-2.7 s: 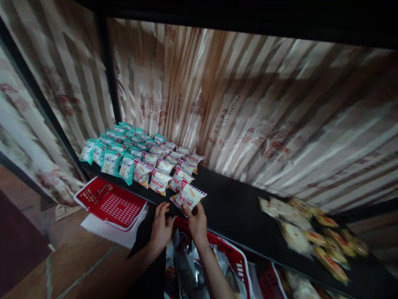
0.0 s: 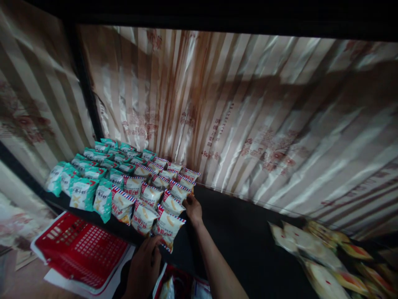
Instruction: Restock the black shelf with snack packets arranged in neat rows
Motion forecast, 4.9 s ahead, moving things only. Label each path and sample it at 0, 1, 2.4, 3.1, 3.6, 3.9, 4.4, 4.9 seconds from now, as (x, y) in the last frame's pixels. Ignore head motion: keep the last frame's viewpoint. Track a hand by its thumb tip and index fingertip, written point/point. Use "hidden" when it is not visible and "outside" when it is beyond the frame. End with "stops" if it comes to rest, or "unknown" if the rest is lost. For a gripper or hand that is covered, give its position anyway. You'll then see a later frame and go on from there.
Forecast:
white snack packet with striped edges: hidden hidden outside outside outside outside outside (218, 210)
left hand: (154, 248)/(161, 238) (153, 248)/(160, 236) outside outside outside outside outside/(213, 298) (212, 234)/(213, 219)
right hand: (184, 200)/(185, 197) (186, 191)/(186, 194) outside outside outside outside outside (219, 220)/(219, 214)

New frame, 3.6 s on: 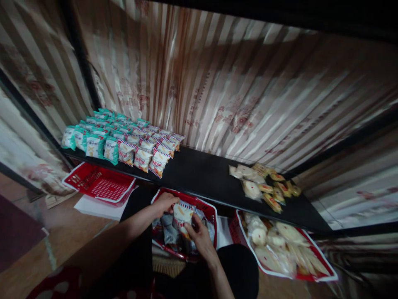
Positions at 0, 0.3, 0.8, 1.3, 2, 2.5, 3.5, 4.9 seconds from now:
white snack packet with striped edges: (183, 218) (194, 213) (190, 193) (193, 154) (188, 144) stops
white snack packet with striped edges: hidden hidden hidden hidden hidden hidden (163, 207) (183, 198)
left hand: (183, 195)/(177, 204) (191, 200)/(187, 204) (188, 185)/(187, 189) (190, 165)/(192, 158) (187, 152)/(187, 149) (187, 153)/(187, 150) (158, 216)/(161, 205) (167, 204)/(177, 198)
right hand: (187, 223)/(187, 212) (200, 213)/(195, 207) (194, 198)/(192, 196) (195, 157)/(196, 157) (191, 147)/(190, 148) (190, 147)/(191, 148) (170, 218)/(169, 210) (190, 204)/(190, 200)

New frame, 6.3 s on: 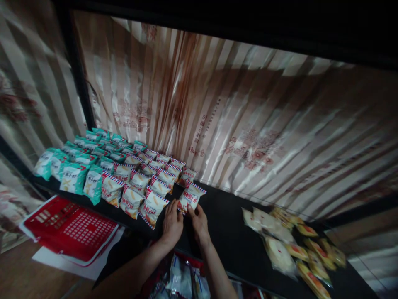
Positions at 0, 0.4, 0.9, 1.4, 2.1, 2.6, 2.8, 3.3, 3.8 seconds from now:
white snack packet with striped edges: (190, 198) (186, 182) (185, 181) (183, 187) stops
white snack packet with striped edges: hidden hidden hidden hidden outside outside (182, 290) (177, 271) (189, 212)
left hand: (178, 214)/(179, 202) (177, 204)/(181, 193) (177, 206)/(182, 193) (175, 266)/(186, 261) outside/(161, 297) (177, 263)/(177, 254) (172, 264)/(170, 247) (172, 268)/(168, 239) (179, 242)/(181, 222)
right hand: (189, 205)/(190, 202) (187, 190)/(192, 187) (186, 190)/(191, 186) (190, 246)/(189, 236) outside outside/(183, 288) outside/(191, 282) (180, 292)/(179, 272) (186, 223)/(187, 220)

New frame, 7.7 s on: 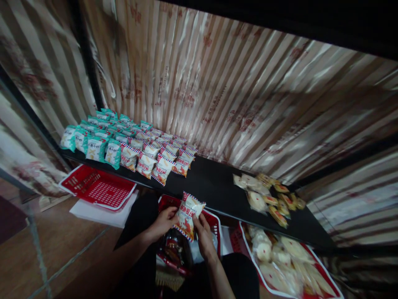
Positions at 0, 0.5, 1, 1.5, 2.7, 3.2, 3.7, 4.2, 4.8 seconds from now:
white snack packet with striped edges: (188, 215) (186, 195) (185, 175) (182, 172) stops
left hand: (179, 217)/(179, 211) (175, 200)/(176, 194) (165, 192)/(169, 182) (164, 192)/(168, 179) (161, 193)/(166, 184) (111, 175)/(122, 167) (101, 153)/(106, 146) (82, 146)/(82, 135) (77, 138)/(79, 129)
right hand: (195, 215)/(193, 210) (188, 203)/(188, 198) (187, 181)/(189, 178) (183, 176)/(187, 173) (162, 180)/(167, 176) (144, 179)/(152, 176) (132, 176)/(141, 174) (99, 165)/(96, 156) (93, 156)/(88, 143)

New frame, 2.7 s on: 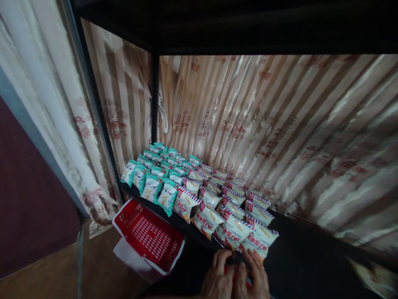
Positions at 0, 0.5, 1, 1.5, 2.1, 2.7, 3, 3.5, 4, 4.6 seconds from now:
left hand: (237, 285)/(241, 267) (167, 234)/(179, 224) (153, 196)/(160, 188) (138, 187)/(141, 176) (135, 177)/(139, 168) (139, 177)/(143, 169) (139, 182)/(145, 176) (138, 185)/(145, 178) (149, 192)/(155, 188) (153, 175)/(160, 168)
right hand: (241, 266)/(242, 253) (213, 256)/(219, 248) (192, 242)/(199, 236) (154, 216)/(152, 203) (147, 201)/(146, 187) (149, 199)/(147, 185) (149, 199)/(147, 186) (151, 188)/(149, 176) (144, 163)/(149, 159) (160, 205)/(166, 194)

